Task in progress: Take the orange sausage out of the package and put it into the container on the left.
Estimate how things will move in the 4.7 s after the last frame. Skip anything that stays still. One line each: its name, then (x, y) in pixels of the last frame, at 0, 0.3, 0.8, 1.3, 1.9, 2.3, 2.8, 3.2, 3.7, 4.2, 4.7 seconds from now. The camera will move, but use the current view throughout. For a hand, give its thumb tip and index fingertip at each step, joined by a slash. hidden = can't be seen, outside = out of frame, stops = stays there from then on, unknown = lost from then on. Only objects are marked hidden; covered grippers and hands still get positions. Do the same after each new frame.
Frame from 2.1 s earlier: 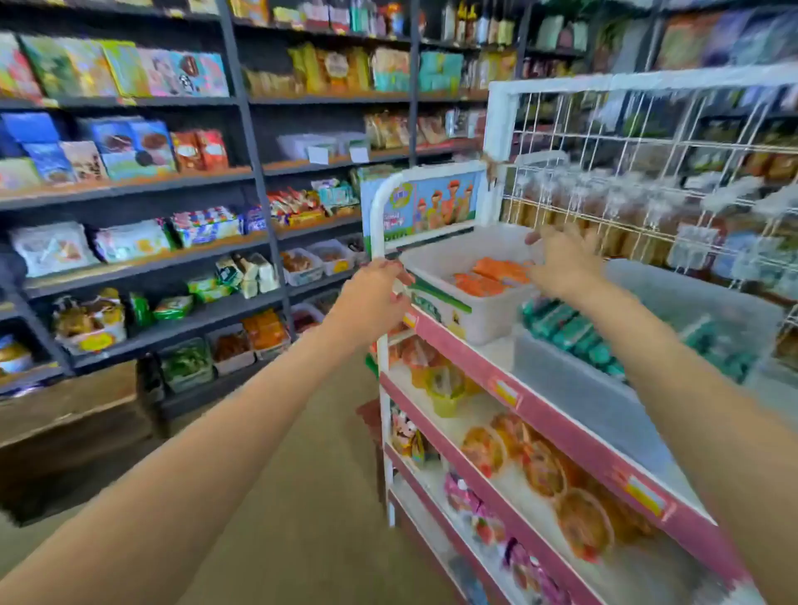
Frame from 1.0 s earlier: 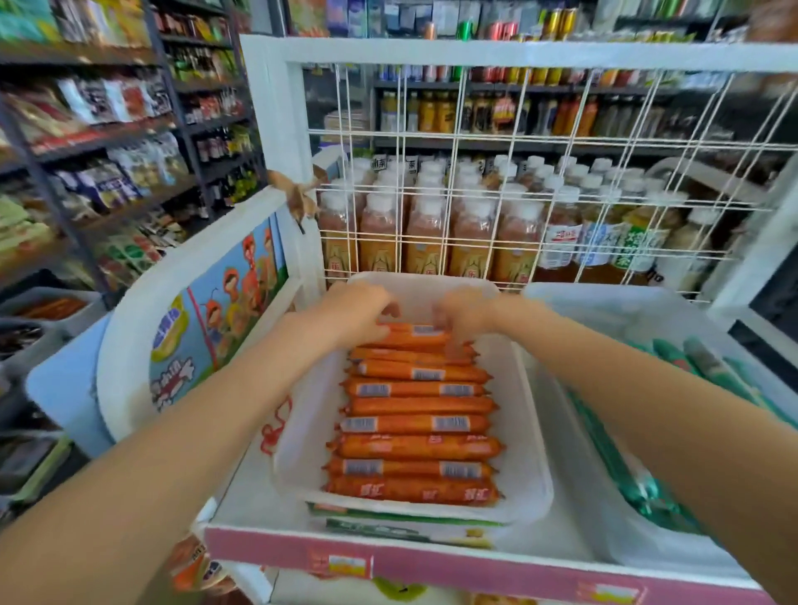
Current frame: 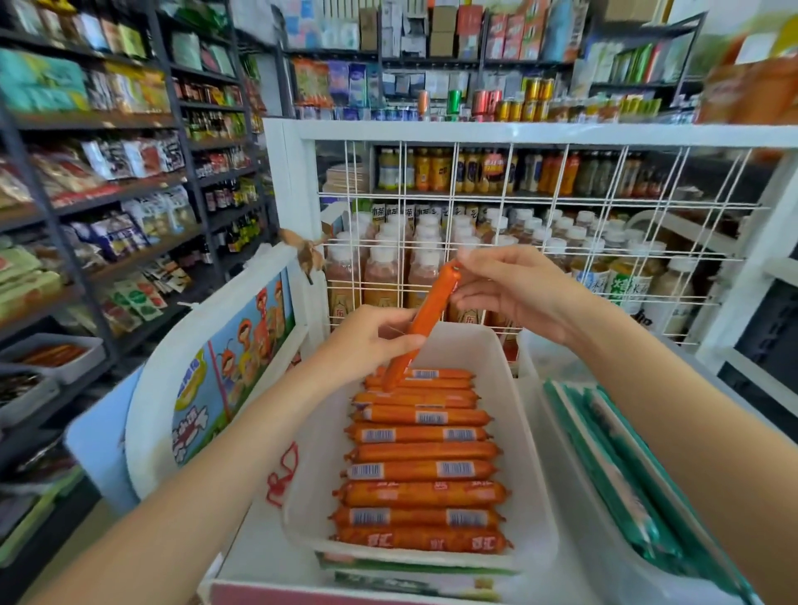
orange sausage: (421, 324) (428, 321) (427, 325) (387, 285) (398, 295) (477, 380) (484, 411) stops
pair of orange sausages: hidden hidden hidden hidden hidden hidden (436, 387) (432, 287) (436, 331) (425, 358) (424, 367)
left hand: (424, 338)/(434, 323) (434, 332)/(448, 323) (431, 331)/(445, 312) (390, 268)/(402, 269) (399, 277)/(411, 286) (417, 385)/(425, 367) (407, 397)/(420, 380) (408, 324)/(410, 311) (443, 314)/(451, 303) (432, 334)/(439, 309) (438, 344)/(444, 326)
right hand: (455, 255)/(439, 273) (455, 252)/(449, 271) (464, 255)/(448, 269) (408, 358)/(402, 301) (423, 318)/(410, 315) (459, 354)/(467, 348) (470, 359)/(465, 365) (457, 275)/(458, 273) (423, 300)/(438, 297) (428, 318)/(431, 302) (439, 305)/(434, 314)

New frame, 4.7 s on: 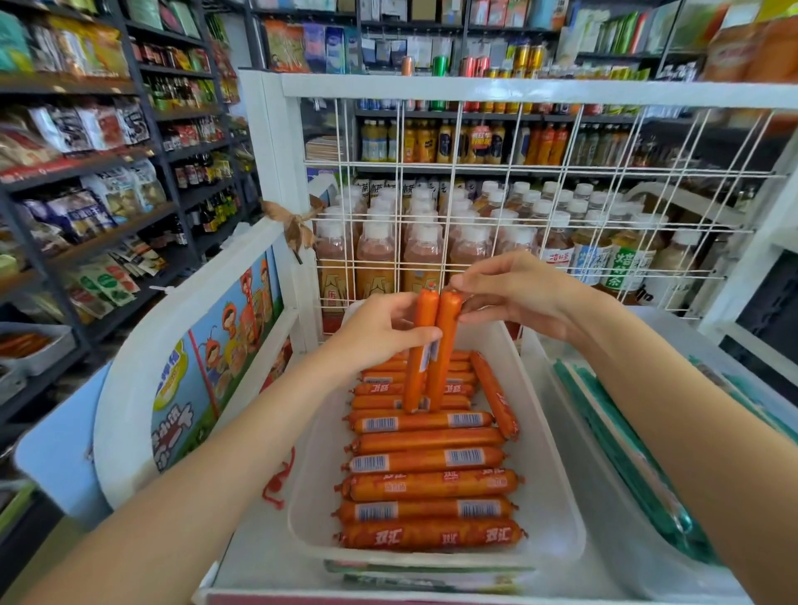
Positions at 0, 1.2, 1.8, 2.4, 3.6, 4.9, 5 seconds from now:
pair of orange sausages: (430, 351) (430, 349) (438, 353) (399, 266) (391, 236) (449, 360) (465, 370)
left hand: (445, 326)/(451, 306) (438, 321)/(440, 307) (451, 334)/(451, 309) (398, 230)/(397, 229) (417, 241)/(418, 236) (469, 373)/(459, 357) (484, 386)/(479, 373)
right hand: (447, 284)/(441, 293) (441, 281)/(436, 286) (429, 276)/(438, 296) (421, 318)/(409, 313) (422, 301)/(427, 258) (483, 315)/(468, 322) (495, 318)/(474, 325)

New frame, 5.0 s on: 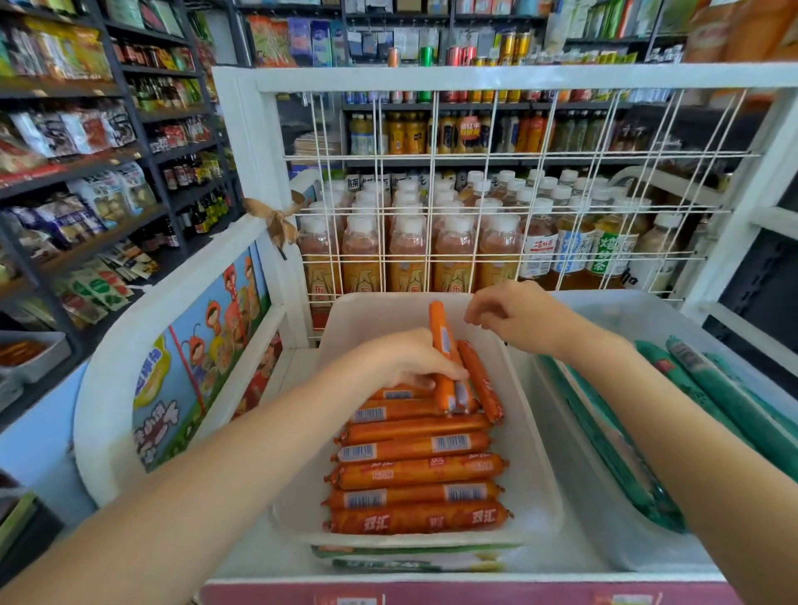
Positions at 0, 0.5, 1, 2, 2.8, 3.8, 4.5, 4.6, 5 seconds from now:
pair of orange sausages: (449, 358) (461, 383) (462, 386) (457, 381) stops
orange sausage: (401, 412) (401, 412) (407, 404) (384, 345) (391, 266) (389, 256) (396, 257) (404, 258) (701, 319)
left hand: (470, 374)/(465, 361) (395, 407)/(402, 384) (384, 409)/(385, 394) (422, 315)/(423, 311) (405, 264)/(401, 253) (413, 252)/(374, 222) (423, 257)/(382, 216) (430, 269)/(394, 216) (599, 347)/(665, 301)
right hand: (480, 307)/(460, 315) (459, 354)/(433, 374) (463, 361)/(430, 374) (429, 282)/(422, 282) (407, 322)/(402, 281) (418, 299)/(413, 269) (433, 299)/(422, 283) (447, 290)/(435, 283) (721, 328)/(714, 281)

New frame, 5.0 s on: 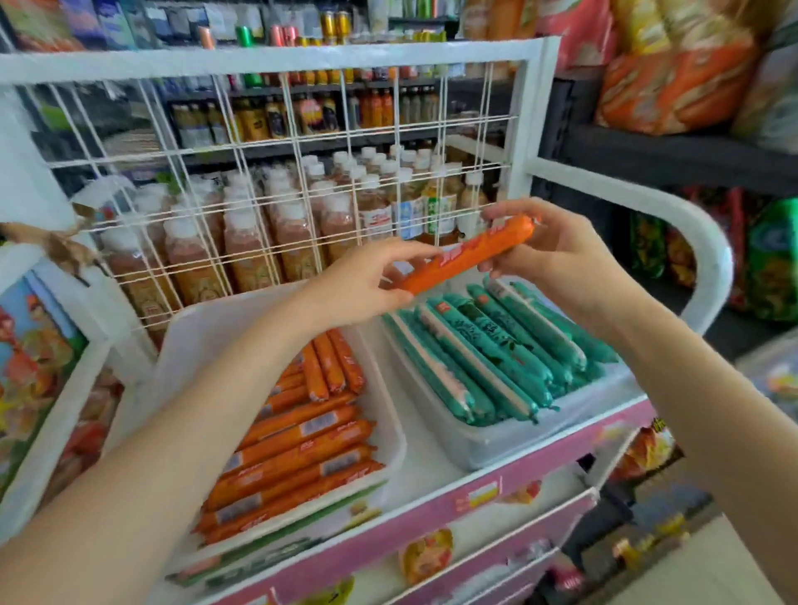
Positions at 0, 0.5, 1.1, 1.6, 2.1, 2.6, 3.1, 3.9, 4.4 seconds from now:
orange sausage: (464, 256) outside (760, 301) outside hidden hidden hidden hidden hidden
pair of orange sausages: (287, 455) (287, 455) (287, 455) (287, 455) (287, 455) (283, 446) (267, 367) (243, 353) (226, 341)
left hand: (418, 297)/(455, 247) outside (789, 335)/(784, 329) (611, 327)/(597, 305) (260, 456)/(260, 426) (268, 479)/(283, 416) (297, 352)/(298, 326) (274, 337)/(275, 321) (269, 322)/(261, 314)
right hand: (494, 259)/(481, 223) outside (757, 296)/(749, 292) (726, 280)/(700, 259) (318, 410)/(308, 405) (334, 452)/(283, 412) (278, 345)/(258, 312) (268, 285)/(257, 286) (232, 265)/(231, 269)

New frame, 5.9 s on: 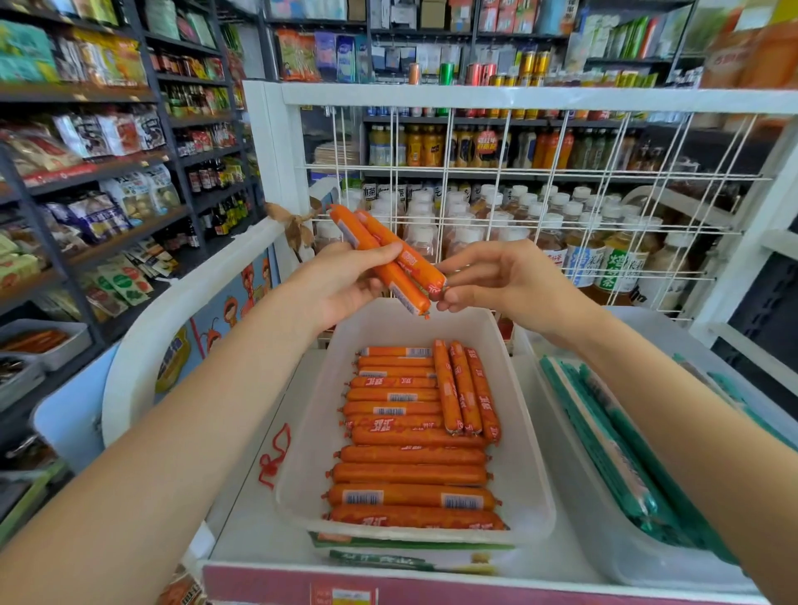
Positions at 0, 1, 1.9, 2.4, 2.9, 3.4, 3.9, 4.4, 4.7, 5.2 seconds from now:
pair of orange sausages: (389, 259) (389, 269) (435, 385) (415, 384) (419, 384) (423, 379) (381, 394) stops
orange sausage: (401, 422) (401, 422) (401, 422) (401, 422) (398, 431) (390, 418) (394, 367) (391, 345) (395, 344) (394, 289)
left hand: (404, 248)/(397, 243) (402, 254)/(400, 253) (437, 357)/(444, 354) (377, 448)/(389, 407) (380, 451)/(383, 406) (384, 416)/(386, 389) (439, 324)/(429, 329) (445, 307)/(438, 312) (446, 308)/(442, 309) (389, 238)/(386, 237)
right hand: (448, 301)/(437, 278) (437, 301)/(435, 280) (493, 369)/(463, 381) (468, 362)/(435, 371) (446, 413)/(393, 405) (446, 382)/(400, 391) (440, 291)/(433, 289) (443, 282)/(434, 282) (450, 288)/(437, 283) (417, 355)/(425, 316)

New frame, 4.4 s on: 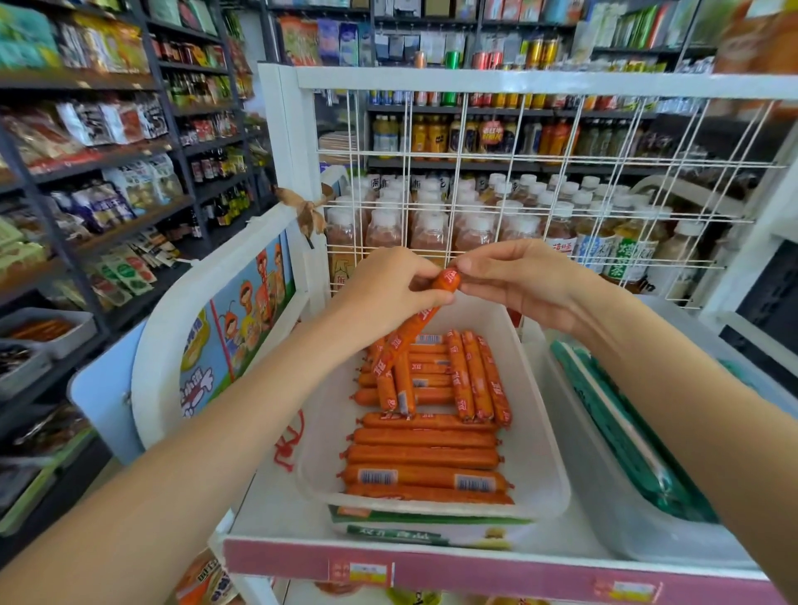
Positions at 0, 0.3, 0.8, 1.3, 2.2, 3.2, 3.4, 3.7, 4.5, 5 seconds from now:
orange sausage: (415, 322) (418, 321) (415, 269) (421, 235) (474, 355) (492, 373) stops
orange sausage: (426, 422) (426, 422) (426, 422) (426, 422) (426, 422) (442, 386) (423, 347) (431, 359) (418, 337) (416, 276)
left hand: (460, 290)/(453, 296) (461, 291)/(456, 293) (403, 223)/(400, 222) (439, 244)/(434, 225) (486, 357)/(478, 346) (414, 360)/(403, 358) (434, 294)/(436, 286) (457, 319)/(460, 303) (455, 302)/(456, 304) (387, 218)/(392, 226)
right hand: (459, 265)/(450, 265) (466, 271)/(453, 266) (432, 338)/(441, 300) (441, 302)/(438, 259) (501, 319)/(478, 322) (456, 361)/(416, 368) (446, 329)/(430, 334) (455, 291)/(449, 291) (452, 287)/(460, 275) (439, 340)/(447, 316)

